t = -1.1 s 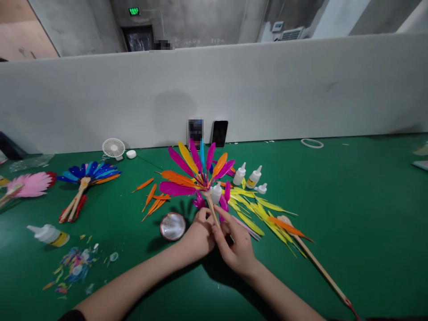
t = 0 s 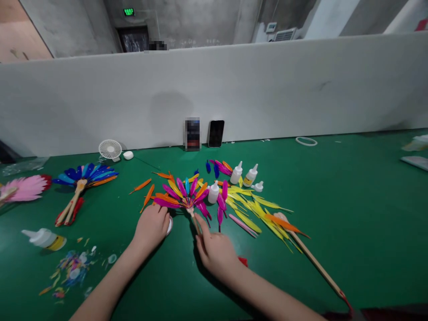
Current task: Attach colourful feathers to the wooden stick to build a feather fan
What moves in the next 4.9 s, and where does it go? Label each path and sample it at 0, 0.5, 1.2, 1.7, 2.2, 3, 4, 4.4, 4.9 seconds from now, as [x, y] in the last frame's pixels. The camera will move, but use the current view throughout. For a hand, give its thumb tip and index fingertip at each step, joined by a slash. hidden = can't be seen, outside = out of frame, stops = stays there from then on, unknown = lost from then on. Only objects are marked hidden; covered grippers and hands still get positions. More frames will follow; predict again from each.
left hand: [167, 212]/[166, 216] [158, 202]/[155, 211] [187, 227]/[185, 241] [188, 230]/[191, 237] [188, 227]/[193, 231] [187, 224]/[188, 228] [188, 224]/[191, 228] [182, 219]/[185, 221] [189, 225]/[190, 229]
right hand: [199, 237]/[195, 215] [197, 230]/[197, 227] [201, 221]/[203, 232] [205, 216]/[212, 232] [200, 222]/[194, 225] [204, 224]/[182, 221] [216, 216]/[179, 220] [220, 211]/[185, 219] [212, 225]/[180, 217]

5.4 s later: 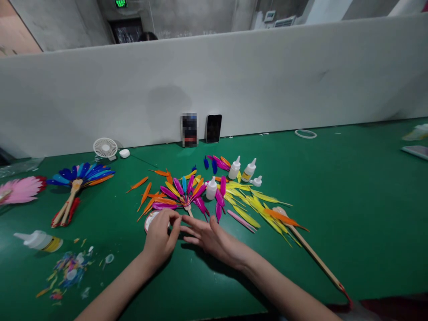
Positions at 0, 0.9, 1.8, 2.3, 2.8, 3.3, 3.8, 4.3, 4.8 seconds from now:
multicoloured feather fan with wooden handle: [185, 200] [185, 200] [185, 200] [185, 200] [185, 200] [185, 199] [187, 193] [188, 186] [196, 184]
left hand: [179, 218]/[182, 223] [197, 230]/[200, 237] [197, 226]/[198, 233] [195, 223]/[193, 230] [191, 213]/[184, 232] [164, 211]/[157, 229] [123, 224]/[118, 234] [121, 227]/[117, 230] [142, 206]/[146, 202]
right hand: [210, 213]/[176, 216] [199, 215]/[194, 195] [204, 222]/[208, 191] [206, 215]/[202, 198] [203, 218]/[195, 215] [194, 231]/[191, 216] [199, 228]/[190, 215] [203, 226]/[197, 206] [207, 224]/[201, 206]

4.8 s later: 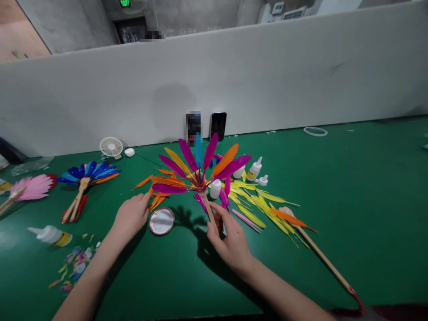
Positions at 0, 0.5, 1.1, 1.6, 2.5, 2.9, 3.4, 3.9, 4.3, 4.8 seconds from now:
multicoloured feather fan with wooden handle: [200, 182] [204, 181] [203, 180] [203, 180] [221, 172] [221, 172] [209, 179] [205, 177] [221, 170] [226, 168]
orange feather: [150, 193] [151, 181] [149, 196] [153, 194] [152, 195] hidden hidden hidden hidden hidden
bunch of orange feathers: [158, 201] [158, 201] [158, 201] [158, 201] [158, 201] [164, 193] [159, 196] [155, 199] stops
orange feather: [142, 183] [142, 183] [142, 183] [142, 183] [142, 183] [142, 183] [142, 183] [142, 183] [149, 177] [149, 181]
pair of small orange feathers: [171, 173] [171, 173] [171, 173] [171, 173] [171, 173] [171, 173] [165, 173] [160, 174] [157, 174] [161, 178]
left hand: [147, 203]/[150, 199] [151, 185]/[153, 188] [147, 205]/[147, 209] [148, 200]/[147, 203] [155, 202]/[146, 208] [156, 199]/[157, 197] [163, 192]/[166, 187] [167, 187]/[169, 184] [158, 178]/[148, 169] [157, 183]/[162, 181]
right hand: [211, 222]/[205, 204] [211, 221]/[205, 204] [210, 220]/[207, 205] [211, 219]/[207, 203] [220, 214]/[218, 198] [221, 213]/[218, 197] [215, 218]/[210, 201] [214, 218]/[207, 200] [222, 211]/[218, 195] [225, 208]/[224, 194]

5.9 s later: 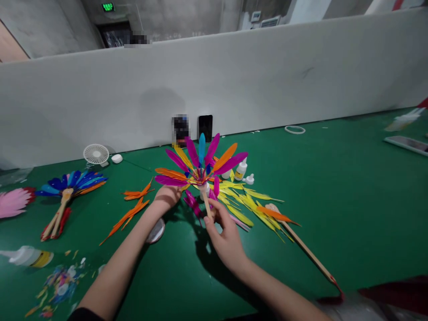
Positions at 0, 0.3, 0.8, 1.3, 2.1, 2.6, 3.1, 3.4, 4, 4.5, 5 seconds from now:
multicoloured feather fan with wooden handle: [201, 177] [200, 177] [200, 177] [183, 191] [203, 178] [219, 182] stops
golden yellow feather: hidden hidden [172, 189] [171, 190] [168, 190] [175, 196] [180, 211] [182, 209] [188, 207] [169, 199] [182, 207]
left hand: [179, 190]/[178, 194] [184, 195]/[181, 195] [172, 194]/[171, 198] unknown
right hand: [206, 216]/[203, 202] [206, 216]/[203, 202] [206, 216]/[203, 201] [197, 227]/[189, 212] [211, 213]/[208, 202] [212, 210]/[216, 208] [208, 210]/[207, 211] [205, 210]/[210, 214] stops

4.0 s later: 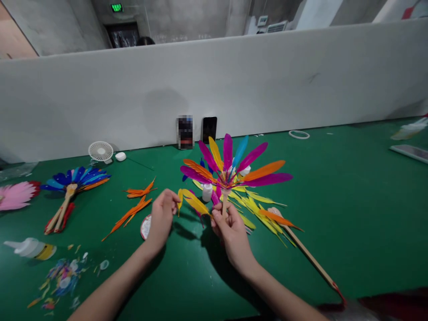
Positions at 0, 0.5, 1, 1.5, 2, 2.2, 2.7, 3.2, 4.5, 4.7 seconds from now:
multicoloured feather fan with wooden handle: [225, 182] [223, 182] [223, 184] [225, 183] [213, 184] [207, 186] [202, 189] stops
golden yellow feather: [196, 204] [178, 196] [191, 203] [191, 206] [145, 185] [155, 166] [171, 175] stops
left hand: [173, 187]/[177, 201] [179, 189]/[172, 203] [191, 197]/[188, 205] [196, 200]/[191, 199] [165, 179]/[159, 185] [170, 168]/[163, 166] [184, 178]/[174, 179] [186, 178]/[172, 174] [186, 176]/[180, 175] [187, 176]/[181, 175]
right hand: [212, 208]/[215, 211] [209, 209]/[214, 211] [209, 209]/[214, 214] [212, 207]/[214, 211] [209, 209]/[207, 211] [206, 212]/[204, 214] [202, 214]/[201, 216] stops

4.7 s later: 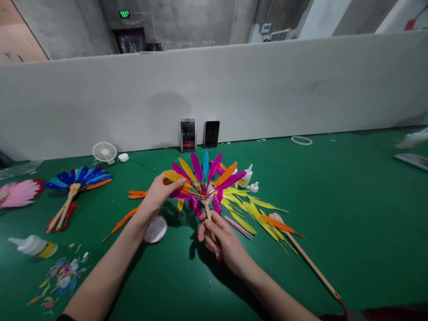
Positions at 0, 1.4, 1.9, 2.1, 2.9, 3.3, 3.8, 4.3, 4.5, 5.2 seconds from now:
multicoloured feather fan with wooden handle: [204, 193] [183, 209] [177, 217] [176, 218] [178, 215] [197, 190] [190, 187] [176, 189] [179, 192] [183, 196]
golden yellow feather: [175, 177] [179, 186] [177, 191] [177, 191] [182, 186] [212, 164] [207, 165] [194, 168] [201, 175] [202, 177]
left hand: [189, 178]/[183, 177] [188, 192]/[182, 193] [183, 196]/[177, 195] [183, 197]/[176, 192] [179, 181]/[172, 158] [185, 238]/[184, 247] [195, 196]/[196, 196] [183, 195]/[183, 196] [186, 198]/[185, 200] [189, 205]/[191, 205]
right hand: [203, 218]/[202, 220] [192, 230]/[188, 234] [188, 236]/[184, 241] [187, 238]/[184, 244] [190, 236]/[185, 239] [202, 215]/[194, 215] [189, 213]/[188, 217] [207, 196]/[209, 194] [210, 170]/[214, 164] [196, 175]/[205, 178]

